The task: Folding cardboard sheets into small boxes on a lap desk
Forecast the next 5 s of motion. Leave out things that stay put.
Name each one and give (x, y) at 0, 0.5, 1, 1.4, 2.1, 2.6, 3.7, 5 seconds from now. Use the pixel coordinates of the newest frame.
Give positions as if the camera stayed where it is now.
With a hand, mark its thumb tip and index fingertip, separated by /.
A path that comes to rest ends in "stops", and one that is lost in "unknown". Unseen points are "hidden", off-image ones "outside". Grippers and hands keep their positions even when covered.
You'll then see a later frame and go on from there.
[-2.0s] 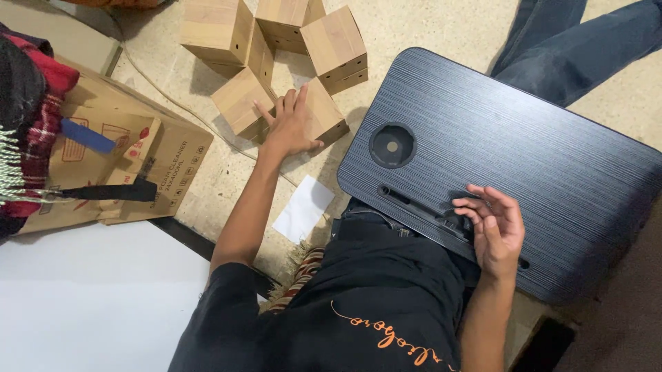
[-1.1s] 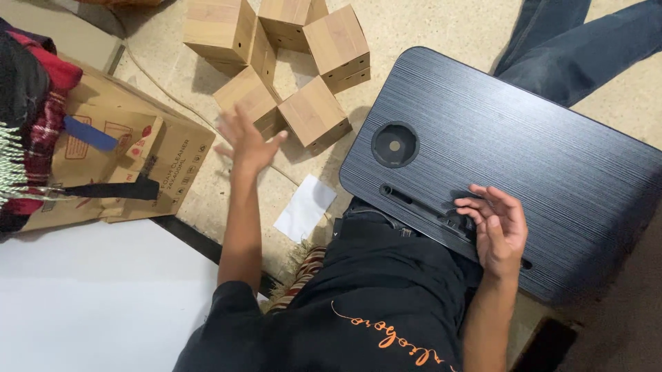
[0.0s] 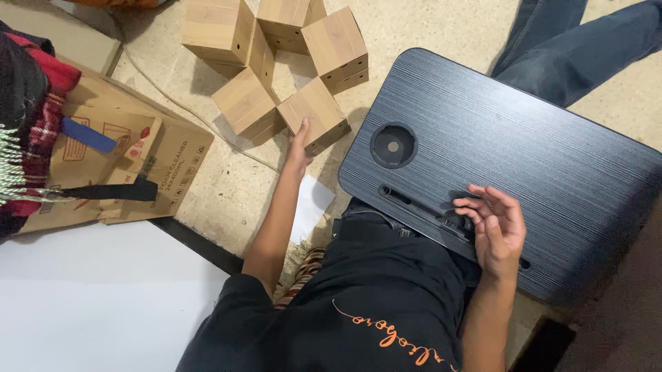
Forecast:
left hand: (306, 118)/(292, 127) (303, 119)/(290, 125) (292, 135)/(277, 148) (232, 31)/outside (243, 29)/outside (244, 32)/(201, 0) (427, 261)/(421, 254) (438, 257)/(424, 250)
right hand: (491, 218)/(490, 189) (491, 219)/(490, 190) (494, 219)/(492, 191) (493, 218)/(489, 193) (497, 220)/(493, 196) (498, 220)/(494, 195) (632, 265)/(651, 253) (530, 266)/(545, 264)

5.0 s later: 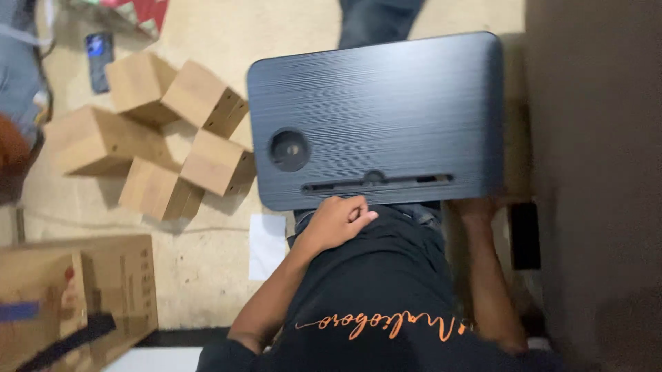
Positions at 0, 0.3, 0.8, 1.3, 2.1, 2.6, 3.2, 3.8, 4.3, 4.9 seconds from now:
die-cut cardboard box sheet: hidden hidden (509, 143) (509, 143) (505, 134) (502, 137) (527, 101) (546, 98) (409, 170) (445, 257)
left hand: (373, 216)/(360, 217) (376, 212)/(363, 215) (376, 212)/(363, 215) (376, 212)/(363, 214) (376, 210)/(362, 213) (376, 211)/(363, 214) (362, 201)/(359, 191) (382, 203)/(380, 178) (358, 161)/(353, 155) (340, 201)/(264, 190)
right hand: (451, 175)/(464, 165) (477, 171)/(473, 172) (480, 175)/(476, 177) (486, 173)/(483, 174) (491, 171)/(489, 179) (482, 182)/(483, 194) (541, 153)/(539, 159) (613, 174)/(606, 187) (487, 250)/(504, 236) (629, 165)/(612, 167)

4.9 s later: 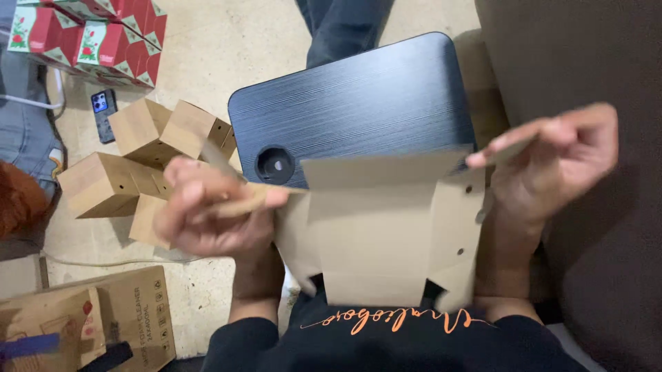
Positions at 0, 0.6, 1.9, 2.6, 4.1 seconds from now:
die-cut cardboard box sheet: (367, 222) (343, 147) (337, 141) (321, 137) (316, 132)
left hand: (287, 191)/(208, 184) (359, 165)/(345, 121) (359, 154)/(343, 120) (352, 142)/(343, 119) (380, 164)/(365, 118)
right hand: (550, 126)/(545, 132) (423, 123)/(443, 96) (451, 111)/(453, 95) (376, 144)/(367, 140) (384, 153)/(377, 141)

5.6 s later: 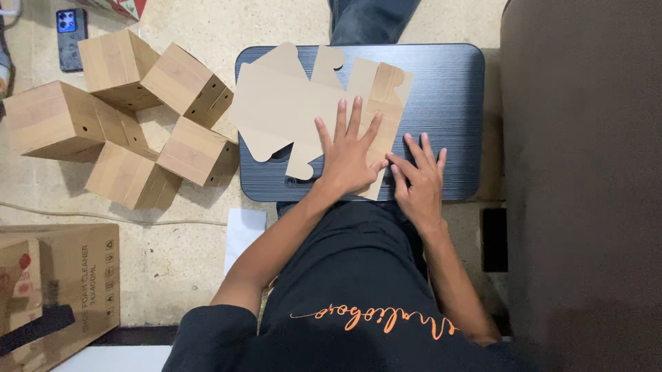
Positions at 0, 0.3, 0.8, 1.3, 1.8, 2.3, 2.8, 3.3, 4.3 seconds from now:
die-cut cardboard box sheet: (326, 119) (326, 119) (326, 119) (324, 119) (323, 119) (323, 119) (325, 119) (328, 124) (383, 72)
left hand: (386, 165)/(380, 116) (387, 165)/(380, 115) (387, 165)/(380, 116) (387, 165)/(380, 116) (386, 165)/(380, 116) (387, 165)/(379, 116) (389, 168)/(380, 113) (376, 154)/(381, 116) (375, 173)/(376, 175)
right hand: (392, 167)/(386, 156) (395, 159)/(390, 149) (402, 139)/(395, 129) (403, 132)/(398, 121) (395, 157)/(389, 145) (399, 141)/(394, 128) (403, 128)/(402, 108) (402, 139)/(403, 133) (385, 138)/(387, 142)

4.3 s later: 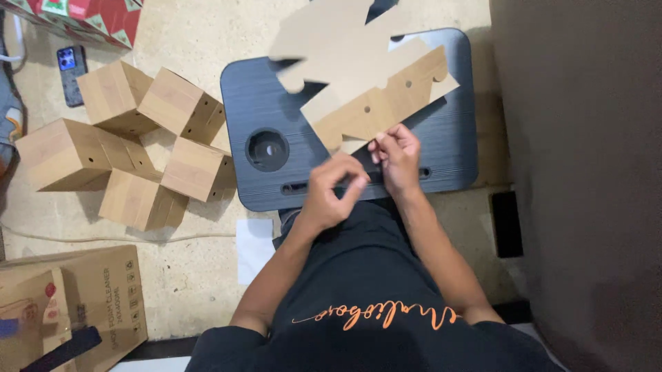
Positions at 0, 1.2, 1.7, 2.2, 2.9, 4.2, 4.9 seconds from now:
die-cut cardboard box sheet: (364, 72) (348, 95) (343, 98) (341, 97) (349, 106) (340, 100) (339, 101)
left hand: (363, 176)/(365, 178) (353, 156)/(353, 174) (353, 158)/(361, 162) (344, 149)/(337, 176) (361, 213)/(356, 135) (344, 153)/(334, 119) (345, 157)/(335, 118)
right hand: (374, 138)/(378, 141) (362, 150)/(352, 168) (365, 152)/(350, 171) (392, 139)/(370, 159) (389, 158)/(385, 176) (357, 154)/(354, 149) (359, 149)/(358, 151)

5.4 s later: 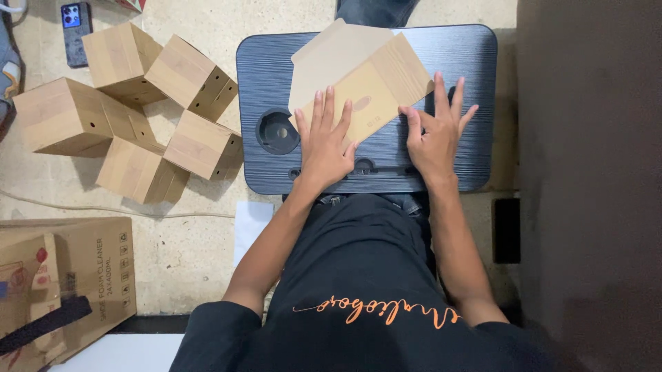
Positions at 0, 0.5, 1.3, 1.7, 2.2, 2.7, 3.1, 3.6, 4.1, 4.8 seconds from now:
right hand: (405, 110)/(400, 114) (359, 144)/(361, 148) (401, 111)/(399, 116) (365, 145)/(365, 145) (375, 138)/(374, 138) (398, 119)/(395, 121) (362, 147)/(361, 147) (381, 130)/(380, 131) (388, 121)/(389, 123) (381, 128)/(381, 128)

